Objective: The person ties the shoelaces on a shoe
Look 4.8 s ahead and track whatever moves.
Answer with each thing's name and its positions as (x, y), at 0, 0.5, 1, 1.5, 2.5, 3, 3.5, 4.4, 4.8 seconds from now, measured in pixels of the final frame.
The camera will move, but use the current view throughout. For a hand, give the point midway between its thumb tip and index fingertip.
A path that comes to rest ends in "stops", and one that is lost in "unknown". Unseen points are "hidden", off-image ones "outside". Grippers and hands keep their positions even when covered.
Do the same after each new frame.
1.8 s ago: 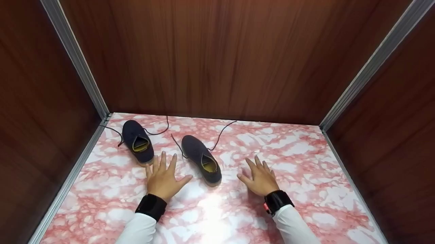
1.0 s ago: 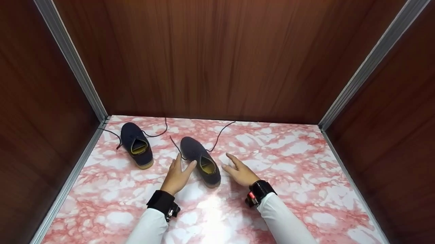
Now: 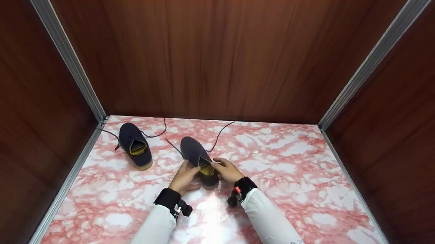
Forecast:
navy shoe with yellow lining: (200, 162) (210, 165) (219, 173) (221, 179) stops
dark shoelace: (205, 152) (212, 159) (220, 167) (222, 171) stops
left hand: (199, 160) (208, 165) (217, 172) (218, 179) (218, 183) (214, 176) (215, 171) (217, 175) (218, 176)
right hand: (216, 159) (223, 166) (231, 178) (232, 184) (239, 171) (237, 169) (235, 170) (238, 172) (242, 172)

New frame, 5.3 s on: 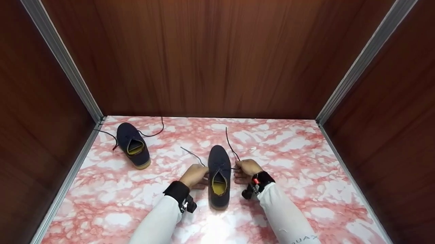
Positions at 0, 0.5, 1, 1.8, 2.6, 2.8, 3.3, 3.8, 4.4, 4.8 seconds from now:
dark shoelace: (220, 167) (220, 166) (221, 165) (231, 164) (231, 164) (231, 163) (229, 159) (222, 162) stops
left hand: (213, 169) (207, 162) (208, 153) (233, 150) (224, 159) (225, 158) stops
right hand: (238, 163) (247, 152) (255, 147) (256, 150) (259, 146) (258, 142) (244, 131) (228, 129) (246, 139) (246, 154)

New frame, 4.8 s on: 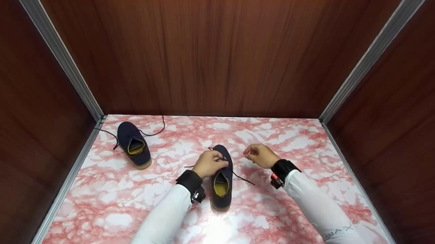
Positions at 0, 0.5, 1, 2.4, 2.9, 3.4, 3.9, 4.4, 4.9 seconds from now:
dark shoelace: (224, 162) (226, 164) (226, 165) (230, 153) (229, 148) (226, 145) (224, 146) (221, 150) (219, 155)
left hand: (229, 160) (229, 160) (230, 160) (223, 151) stops
right hand: (248, 154) (242, 172) (241, 175) (251, 159) (247, 153) (239, 150) (233, 149) (228, 151) (225, 156)

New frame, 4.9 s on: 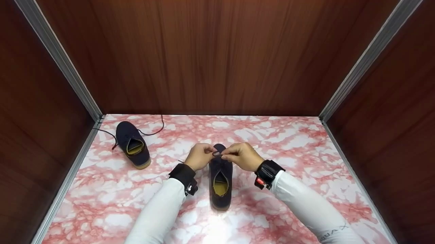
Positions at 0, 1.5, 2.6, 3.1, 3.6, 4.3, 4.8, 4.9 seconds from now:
dark shoelace: (218, 154) (222, 160) (224, 160) (227, 158) (227, 160) stops
right hand: (224, 155) (236, 159) (242, 157) (253, 154) (253, 154) (255, 139) (240, 141) (237, 143)

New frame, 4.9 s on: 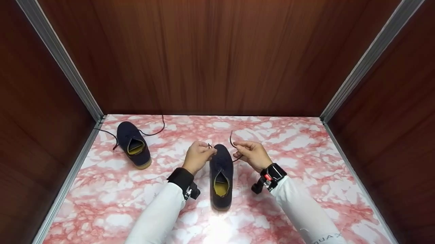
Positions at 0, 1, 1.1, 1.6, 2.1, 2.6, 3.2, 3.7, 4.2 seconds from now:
dark shoelace: (224, 161) (223, 162) (223, 162) (223, 164) (223, 166) stops
left hand: (215, 146) (213, 140) (212, 139) (210, 142) (208, 145) (201, 150) (200, 153) (203, 152) (204, 151)
right hand: (237, 143) (241, 141) (242, 140) (252, 140) (257, 143) (259, 147) (258, 148) (252, 150) (249, 151)

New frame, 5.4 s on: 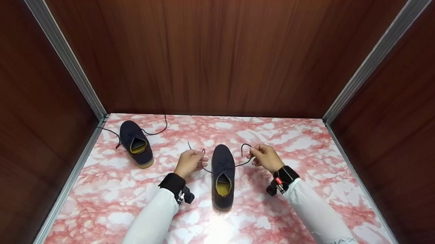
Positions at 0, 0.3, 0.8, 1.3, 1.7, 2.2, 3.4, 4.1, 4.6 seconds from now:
dark shoelace: (224, 168) (224, 168) (224, 168) (224, 166) (224, 166) (223, 166) (219, 162) (215, 165) (216, 166)
left hand: (207, 152) (210, 151) (214, 151) (215, 156) (214, 158) (212, 163) stops
right hand: (254, 149) (253, 149) (252, 146) (244, 139) (238, 136) (238, 133) (229, 141) (222, 168) (225, 175)

